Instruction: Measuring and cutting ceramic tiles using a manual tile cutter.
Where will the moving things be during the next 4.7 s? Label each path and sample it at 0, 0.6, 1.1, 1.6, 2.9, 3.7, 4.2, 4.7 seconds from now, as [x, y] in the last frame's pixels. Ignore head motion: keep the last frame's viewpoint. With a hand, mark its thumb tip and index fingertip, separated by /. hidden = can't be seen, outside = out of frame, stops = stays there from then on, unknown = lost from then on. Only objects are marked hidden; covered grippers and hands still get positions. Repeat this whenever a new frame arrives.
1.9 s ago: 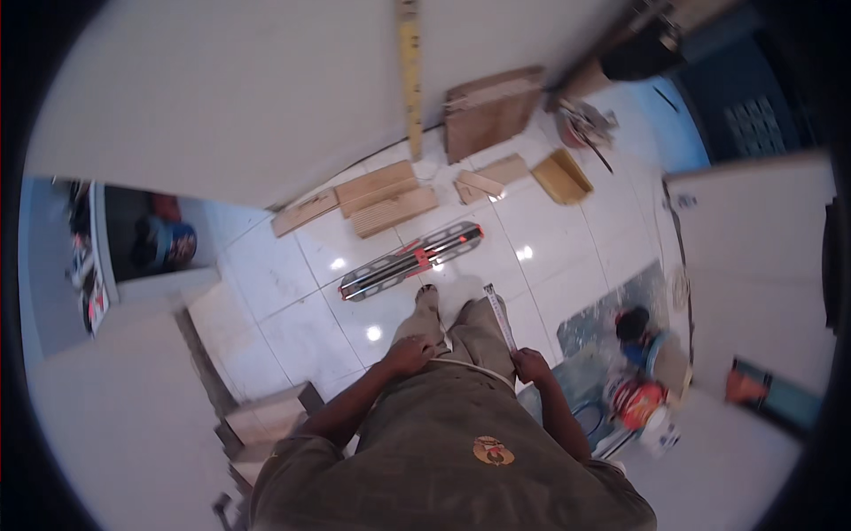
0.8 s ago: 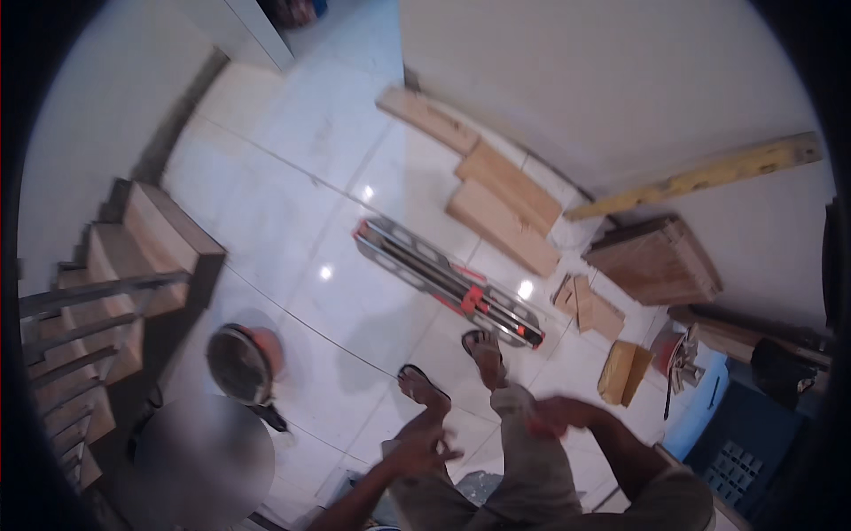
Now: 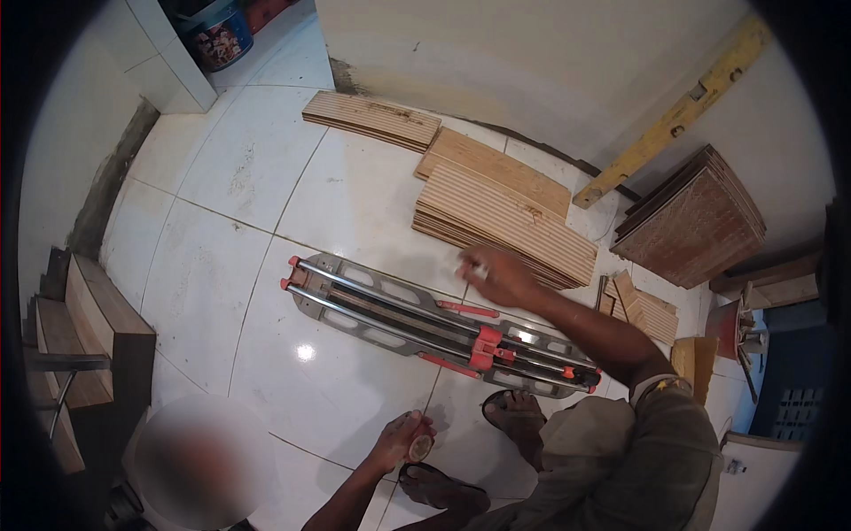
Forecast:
red tape measure: [419, 446] [370, 429] [343, 435] [353, 446] hidden [408, 454] [378, 431] [367, 464]
ribbed beige tile strip: [508, 219] [492, 213] [424, 326] [346, 397] [321, 415] [336, 416] [347, 415] [347, 422]
left hand: [415, 411]/[430, 425] [392, 433]/[366, 425] [368, 435]/[340, 429] [375, 445]/[341, 435] [365, 449]/[309, 435] [353, 445]/[309, 422] [369, 446]/[323, 429] [349, 462]/[363, 436]
right hand: [460, 280]/[462, 269] [505, 252]/[519, 193] [468, 325]/[421, 281] [381, 394]/[325, 372] [346, 396]/[346, 395] [421, 461]/[390, 451] [385, 450]/[369, 422] [372, 479]/[349, 452]

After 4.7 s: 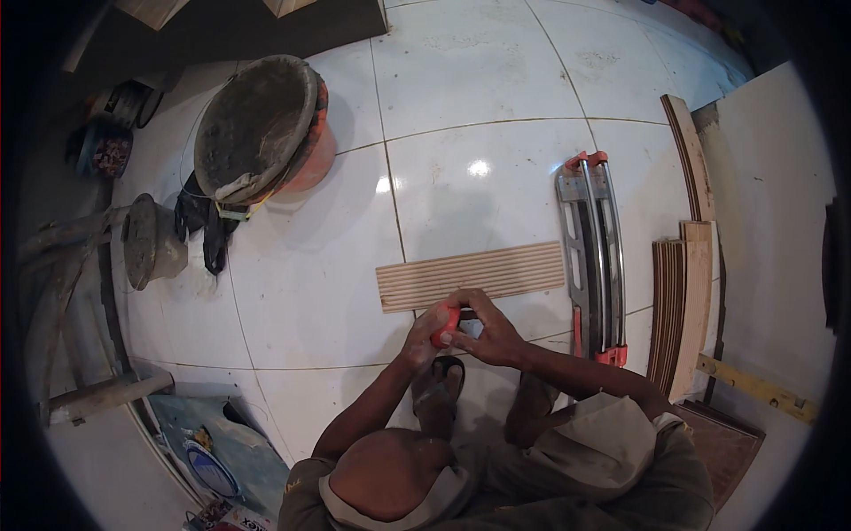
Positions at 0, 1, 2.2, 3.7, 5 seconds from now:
red tape measure: [447, 325] [437, 331] [349, 299] stops
left hand: [435, 307]/[460, 302] [438, 310]/[435, 307] [366, 282]/[360, 287] [371, 280]/[370, 283] [367, 286]/[358, 285]
right hand: [442, 342]/[453, 301] [474, 334]/[484, 321] [519, 262]/[520, 248] [531, 261]/[529, 251] [540, 252]/[538, 244]

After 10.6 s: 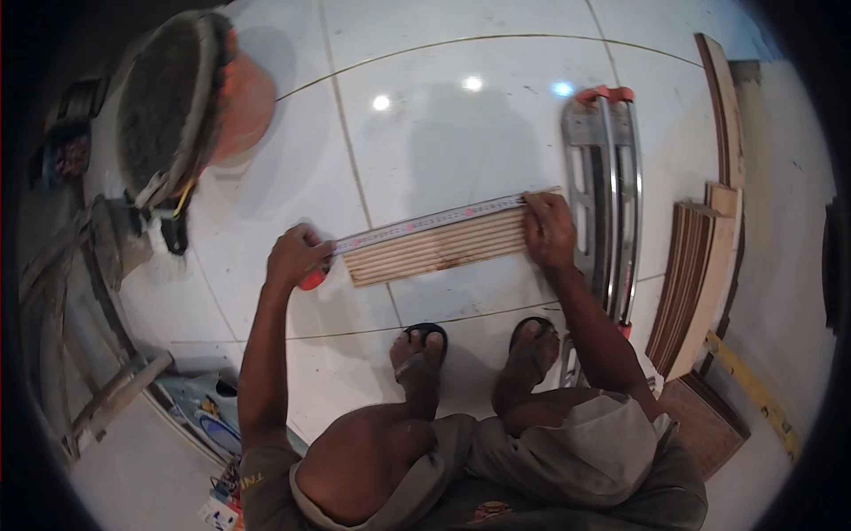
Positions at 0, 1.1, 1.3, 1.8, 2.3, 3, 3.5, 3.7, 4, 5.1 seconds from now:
red tape measure: [312, 273] [315, 273] [316, 272] [321, 274] [343, 320] [340, 317] [338, 313] [336, 314] [336, 312] [327, 309]
left hand: [332, 245]/[314, 249] [330, 243]/[315, 247] [332, 245]/[316, 247] [335, 247]/[321, 250] [358, 291]/[343, 293] [358, 289]/[343, 290] [357, 286]/[343, 288] [356, 287]/[343, 291] [357, 287]/[344, 291] [346, 282]/[331, 280]
right hand: [536, 211]/[531, 194] [530, 213]/[529, 198] [530, 217]/[527, 204] [536, 217]/[533, 204] [549, 250]/[546, 241] [549, 252]/[544, 242] [549, 253]/[545, 243] [548, 253]/[544, 244] [549, 254]/[545, 245] [541, 261]/[536, 252]

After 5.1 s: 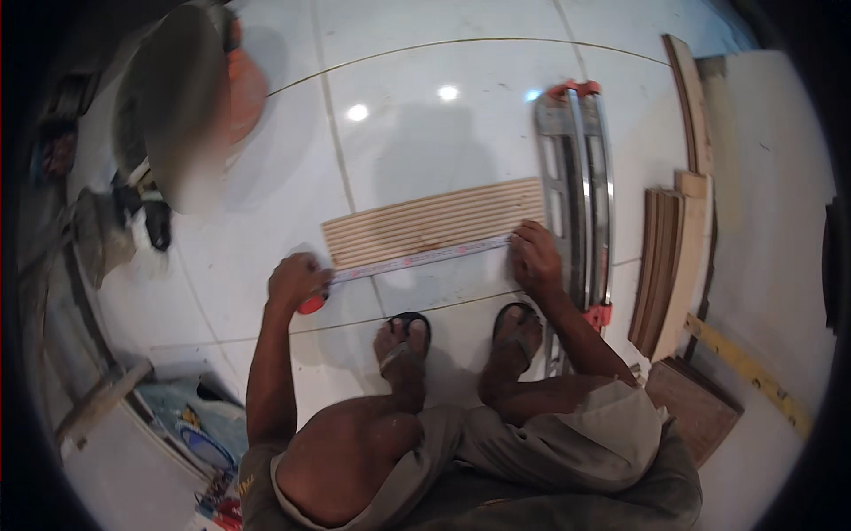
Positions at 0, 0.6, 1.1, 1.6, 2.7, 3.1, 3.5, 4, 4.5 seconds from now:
red tape measure: [311, 300] [317, 297] [309, 300] [314, 297] [313, 297] [315, 297] [315, 298] [324, 321] [362, 307]
left hand: [329, 276]/[314, 276] [331, 274]/[316, 276] [334, 277]/[320, 279] [336, 272]/[322, 277] [335, 274]/[321, 277] [328, 275]/[314, 278] [331, 271]/[316, 277] [343, 301]/[330, 303] [379, 308]/[365, 283]
right hand: [519, 249]/[515, 239] [523, 252]/[517, 243] [523, 245]/[521, 237] [525, 244]/[524, 237] [524, 246]/[522, 238] [522, 248]/[519, 244] [523, 247]/[521, 242] [522, 270]/[520, 262] [523, 300]/[526, 292]

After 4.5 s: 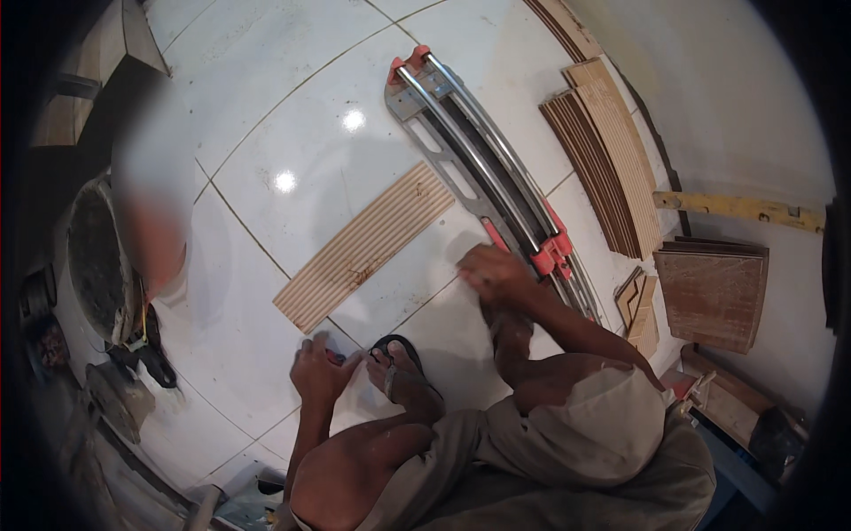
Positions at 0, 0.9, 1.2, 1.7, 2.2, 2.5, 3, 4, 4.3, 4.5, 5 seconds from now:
ribbed beige tile strip: [366, 247] [365, 218] [383, 163] stops
manual tile cutter with red fittings: [495, 183] [484, 199] [472, 201] [464, 209] [474, 200] [475, 198] [479, 196] [489, 189] [494, 185] [497, 183] [488, 178]
left hand: [353, 351]/[329, 336] [375, 246]/[362, 201] [395, 191]/[387, 146] [401, 186]/[398, 132] stops
right hand: [469, 276]/[467, 267] [591, 338]/[599, 335] [594, 341]/[595, 351] [600, 348]/[597, 346] [590, 337]/[588, 339] [590, 335]/[585, 333] [590, 328]/[583, 320] [577, 296]/[571, 277] [562, 269]/[556, 246] [549, 245]/[541, 223] [543, 232]/[535, 211]

